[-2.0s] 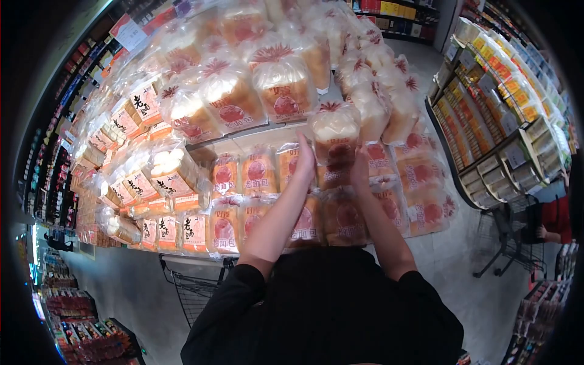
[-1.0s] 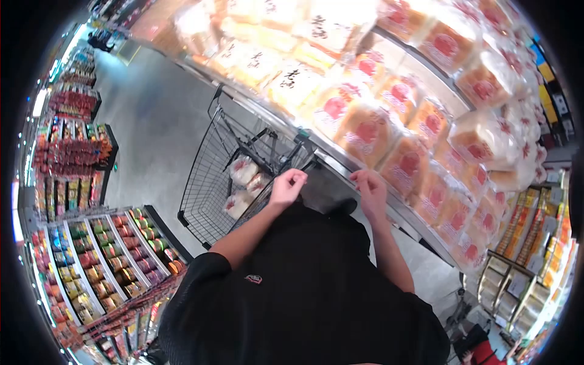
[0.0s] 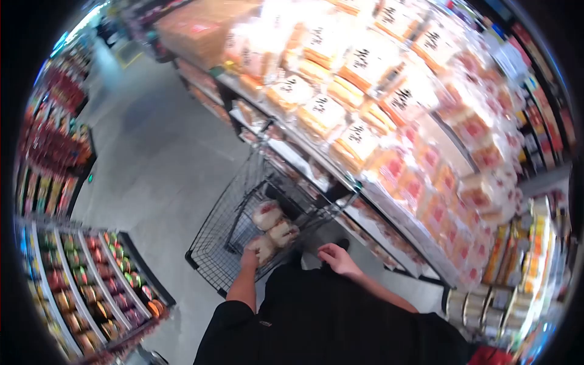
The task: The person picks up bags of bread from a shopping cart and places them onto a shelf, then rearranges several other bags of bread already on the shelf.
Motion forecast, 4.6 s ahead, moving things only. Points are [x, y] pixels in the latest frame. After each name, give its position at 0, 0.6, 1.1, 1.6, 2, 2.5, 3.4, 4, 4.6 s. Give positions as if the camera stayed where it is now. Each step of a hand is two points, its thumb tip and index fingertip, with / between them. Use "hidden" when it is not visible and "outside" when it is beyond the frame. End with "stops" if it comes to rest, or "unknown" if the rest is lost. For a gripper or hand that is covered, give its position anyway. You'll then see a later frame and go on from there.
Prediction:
bread bag with red print: [261, 249] [268, 238] [461, 196] [486, 213] [465, 191] [463, 181] [461, 176] [457, 178] [457, 187]
left hand: [260, 255]/[255, 251] [250, 238]/[252, 237] [425, 188]/[432, 190] [475, 185]/[476, 179] [434, 174]/[434, 181] [441, 172]/[440, 187] [441, 161]/[446, 183] [440, 161]/[443, 186] [447, 179]/[442, 180]
right hand: [320, 253]/[318, 250] [342, 247]/[340, 243] [422, 224]/[443, 199] [444, 227]/[460, 213] [458, 206]/[456, 205] [470, 193]/[463, 182] unknown

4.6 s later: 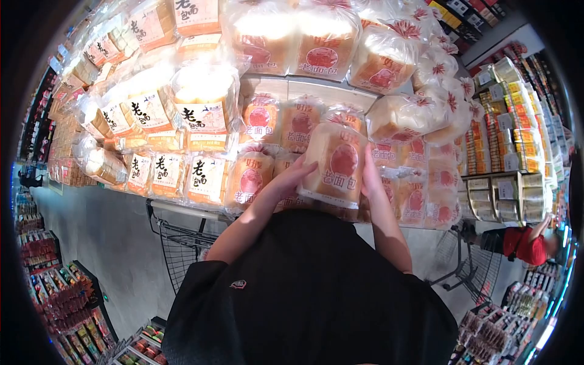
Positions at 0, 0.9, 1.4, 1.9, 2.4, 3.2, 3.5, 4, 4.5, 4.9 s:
bread bag with red print: [335, 162] [343, 149] [353, 117] [358, 113] [360, 111] [358, 115] stops
left hand: [314, 161]/[320, 154] [347, 125]/[347, 122] [325, 107]/[329, 103] [334, 99]/[340, 104] [338, 99]/[346, 106] [281, 191]/[285, 189] [253, 237]/[256, 236] [228, 269]/[227, 267] [216, 264]/[214, 264] [207, 259]/[204, 261]
right hand: [370, 144]/[350, 143] [379, 147]/[368, 131] [370, 144]/[373, 136] [377, 138]/[376, 131] [376, 140]/[374, 132] [338, 179]/[333, 177] [291, 214]/[288, 217] [244, 271]/[244, 271] [255, 293]/[255, 291] [261, 297]/[261, 296]

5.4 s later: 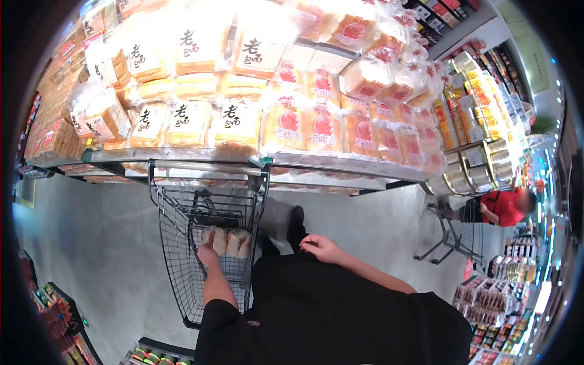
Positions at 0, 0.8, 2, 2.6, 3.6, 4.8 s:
bread bag with red print: [214, 240] [206, 219] [318, 108] [321, 101] [325, 103] [351, 110]
left hand: [210, 245]/[209, 244] [195, 227]/[200, 227] [304, 92]/[315, 104] [313, 81]/[330, 93] [305, 90]/[309, 95] [360, 94]/[360, 85]
right hand: [303, 245]/[301, 245] [294, 226]/[293, 211] [369, 97]/[352, 98] [357, 90]/[340, 86] [366, 94]/[350, 88] [387, 99]/[361, 89]

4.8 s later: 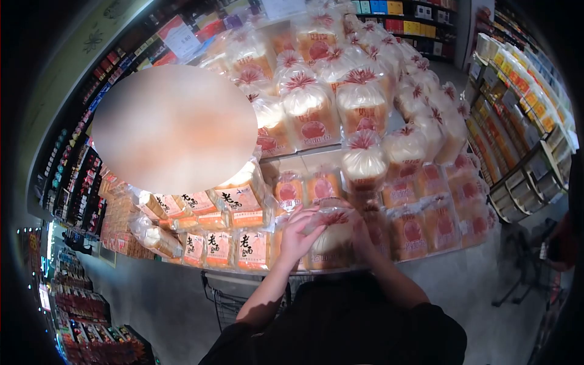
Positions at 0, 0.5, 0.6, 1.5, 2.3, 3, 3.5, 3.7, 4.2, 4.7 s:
bread bag with red print: [330, 235] [323, 186] [324, 180] [324, 174] stops
bread bag with red print: hidden hidden hidden hidden [280, 328] [253, 341] [234, 336] [261, 326] [335, 255] [358, 233]
left hand: [321, 226]/[319, 216] [308, 173]/[303, 166] [306, 169]/[296, 155] [297, 200]/[293, 190] [285, 333]/[284, 332] [246, 345]/[247, 344] [207, 342]/[204, 341] [229, 331]/[227, 335] [304, 246]/[302, 230] [333, 239]/[331, 223]
right hand: [360, 215]/[338, 204] [328, 215]/[349, 188] [332, 209]/[351, 187] [332, 208]/[343, 192] [296, 314]/[302, 293] [290, 347]/[292, 332] [257, 343]/[241, 316] [270, 331]/[262, 312] [340, 277]/[359, 247] [382, 244]/[379, 235]

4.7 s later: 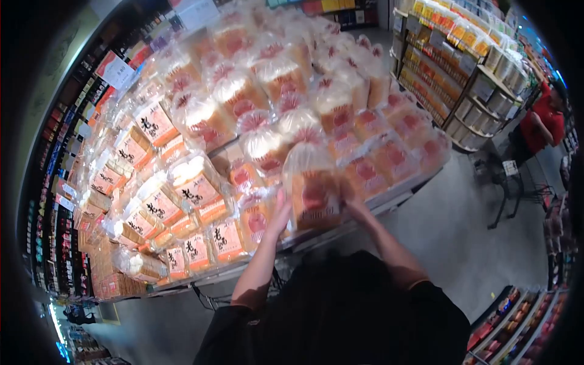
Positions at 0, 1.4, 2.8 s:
bread bag with red print: [313, 187] [321, 190] [326, 186]
left hand: [290, 197]/[286, 186] [308, 189]/[322, 194] [307, 186]/[324, 189]
right hand: [338, 187]/[333, 182] [347, 163]/[325, 169] [348, 164]/[336, 165]

